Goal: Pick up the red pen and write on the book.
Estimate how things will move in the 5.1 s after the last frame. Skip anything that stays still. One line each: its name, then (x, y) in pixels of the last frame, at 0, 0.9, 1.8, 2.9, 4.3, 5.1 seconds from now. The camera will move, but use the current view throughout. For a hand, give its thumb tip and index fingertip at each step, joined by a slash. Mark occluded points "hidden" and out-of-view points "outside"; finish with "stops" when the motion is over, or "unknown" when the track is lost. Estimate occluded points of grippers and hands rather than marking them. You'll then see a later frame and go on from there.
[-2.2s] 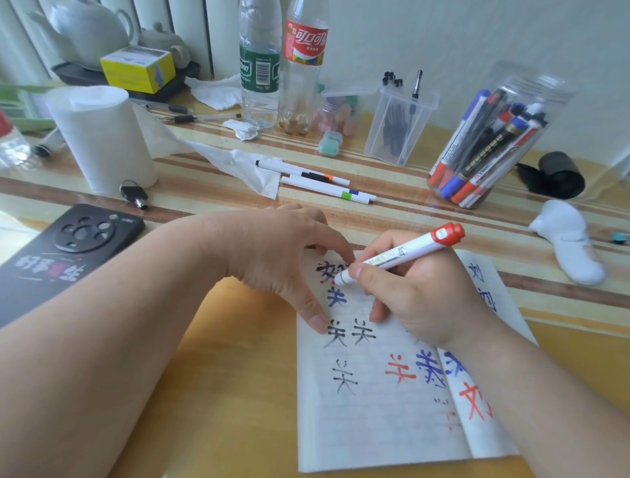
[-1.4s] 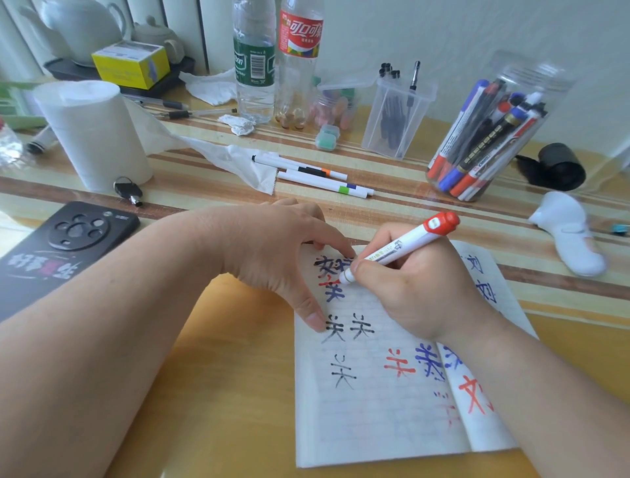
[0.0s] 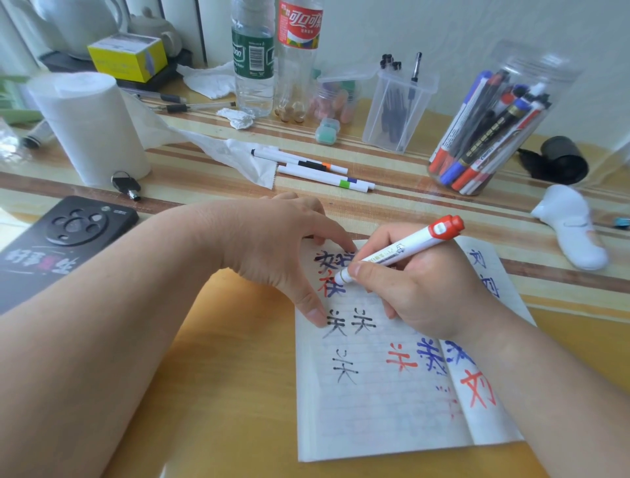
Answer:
thick white marker with red cap: (399, 249) (400, 252) (441, 220) (456, 209) (569, 20) (523, 82)
left hand: (332, 324)/(363, 242) (335, 302)/(360, 246) (335, 324)/(368, 245) (327, 326)/(364, 246) (375, 208)/(345, 247) (385, 220)/(316, 246)
right hand: (351, 265)/(359, 274) (346, 276)/(359, 279) (412, 201)/(398, 228) (465, 193)/(453, 193) outside (353, 176)/(348, 153)

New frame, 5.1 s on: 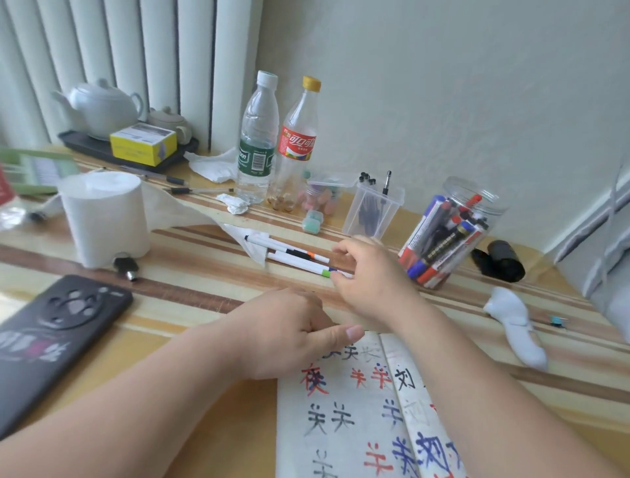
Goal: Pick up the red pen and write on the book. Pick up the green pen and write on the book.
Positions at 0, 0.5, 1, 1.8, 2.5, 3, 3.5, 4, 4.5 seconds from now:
slim white pen with green band: (303, 265) (309, 262) (349, 291) (417, 325) (414, 333) (404, 330) (439, 318) (395, 337) (384, 343)
slim white pen with blue band: hidden hidden (347, 297) (370, 302) stops
left hand: (361, 325)/(298, 338) (358, 334)/(329, 348) (361, 336)/(307, 347) (380, 346)/(366, 334) (377, 337)/(340, 346) (369, 338)/(341, 353) (352, 284)/(310, 322) (354, 309)/(336, 337) (354, 310)/(329, 333)
right hand: (333, 270)/(330, 249) (323, 270)/(327, 273) (345, 291)/(343, 293) (397, 329)/(393, 331) (380, 329)/(363, 346) (366, 325)/(349, 332) (410, 302)/(402, 313) (353, 356)/(360, 362) (352, 358)/(351, 363)

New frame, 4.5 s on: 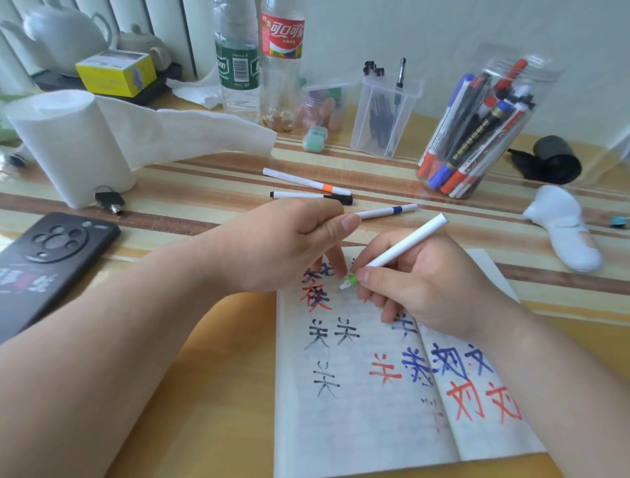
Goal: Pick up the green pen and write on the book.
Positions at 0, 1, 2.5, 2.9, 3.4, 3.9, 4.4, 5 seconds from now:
slim white pen with green band: (395, 251) (402, 250) (450, 223) (449, 224) (431, 232) (423, 217) (424, 200) outside
left hand: (355, 216)/(332, 248) (358, 217)/(334, 249) (357, 238)/(345, 253) (359, 253)/(352, 260) (369, 255)/(355, 264) (377, 247)/(358, 261) (383, 236)/(364, 252) (367, 229)/(390, 205)
right hand: (357, 270)/(356, 275) (371, 272)/(372, 281) (409, 230)/(412, 230) (406, 232)/(409, 234) (381, 240)/(386, 244) (394, 212)/(391, 222) (459, 186)/(469, 146) outside

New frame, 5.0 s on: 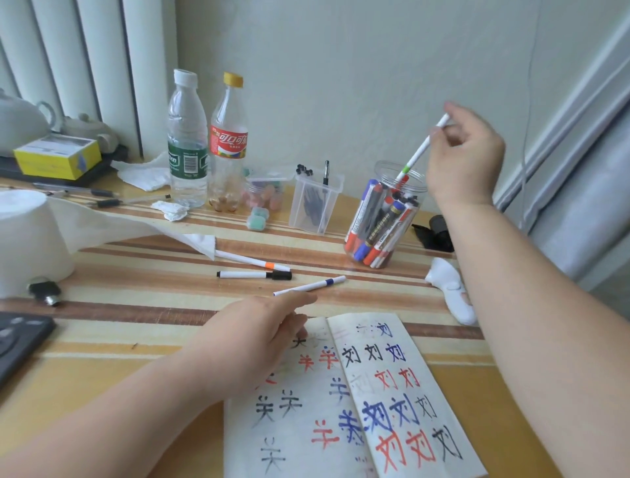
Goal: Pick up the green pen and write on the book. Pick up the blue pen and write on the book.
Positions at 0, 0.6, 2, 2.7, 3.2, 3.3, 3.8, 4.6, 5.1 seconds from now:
slim white pen with green band: (422, 149) (395, 188) stops
slim white pen with blue band: (310, 287) (310, 287) (377, 304) (353, 320) (347, 326) (346, 326) (353, 322) stops
left hand: (303, 308)/(321, 286) (291, 317)/(306, 325) (322, 321)/(299, 332) (309, 311)/(296, 332) stops
right hand: (439, 127)/(442, 104) (322, 242)/(312, 243) (336, 300)/(338, 316) (319, 339)/(327, 346) (315, 345)/(321, 351) (313, 346)/(321, 353) (318, 343)/(326, 350) (316, 344)/(324, 349) (319, 339)/(327, 347)

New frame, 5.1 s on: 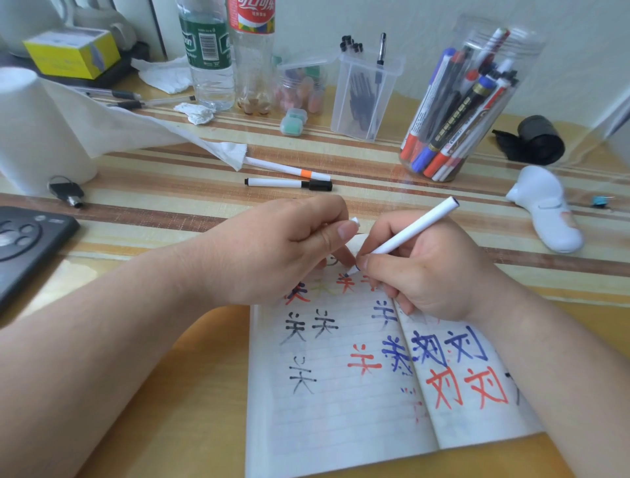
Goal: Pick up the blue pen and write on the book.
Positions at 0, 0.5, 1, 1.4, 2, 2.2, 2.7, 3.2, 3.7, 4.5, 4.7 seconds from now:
slim white pen with blue band: (404, 236) (402, 238) (404, 237) (406, 240) (404, 243) (407, 241) (410, 235) (446, 211) (436, 222) (411, 192) (432, 178)
left hand: (352, 222)/(334, 247) (351, 222)/(335, 247) (353, 224)/(340, 248) (352, 223)/(338, 248) (352, 225)/(337, 248) (352, 225)/(338, 248) (353, 226)/(337, 248) (350, 232)/(346, 242) (363, 231)/(352, 246) (367, 214)/(359, 221) (369, 220)/(369, 191)
right hand: (362, 256)/(372, 264) (358, 261)/(367, 266) (361, 261)/(372, 266) (365, 266)/(371, 272) (361, 271)/(370, 276) (363, 271)/(371, 276) (370, 263)/(375, 269) (397, 228)/(400, 219) (401, 227)/(402, 224) (436, 171)/(435, 173) (461, 142)/(522, 91)

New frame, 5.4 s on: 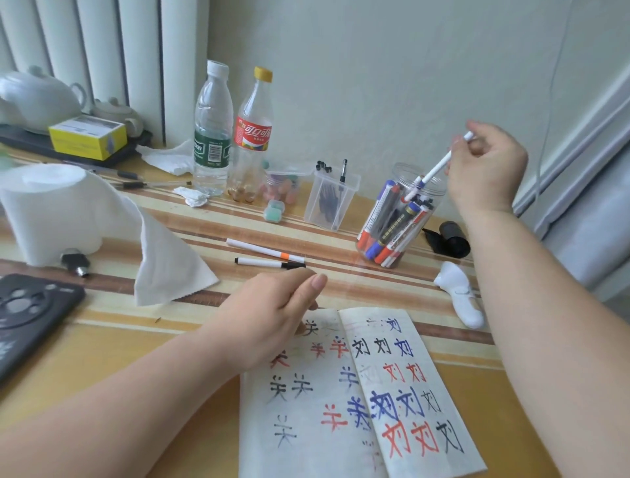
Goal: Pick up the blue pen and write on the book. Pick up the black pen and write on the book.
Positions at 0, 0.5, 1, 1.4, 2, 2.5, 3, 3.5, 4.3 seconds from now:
slim white pen with blue band: (440, 165) (414, 193) (434, 176) (408, 193) (399, 203) stops
slim white pen with black cap: (270, 263) (270, 263) (270, 263) (270, 263) (264, 262) (362, 265) (371, 292) (387, 297) (376, 319)
left hand: (322, 272)/(321, 293) (320, 269)/(321, 294) (322, 271)/(315, 297) (324, 272)/(314, 297) (305, 292)/(298, 308) (327, 298)/(314, 292) (337, 304)/(316, 314) (345, 308)/(325, 317) (337, 303)/(336, 328)
right hand: (456, 135)/(459, 121) (433, 168)/(431, 154) (466, 140)/(467, 137) (425, 164)/(411, 195) (290, 268)/(279, 264) (333, 271)/(336, 288) (355, 282)/(341, 296) (373, 292)/(356, 303) (362, 329)/(358, 328)

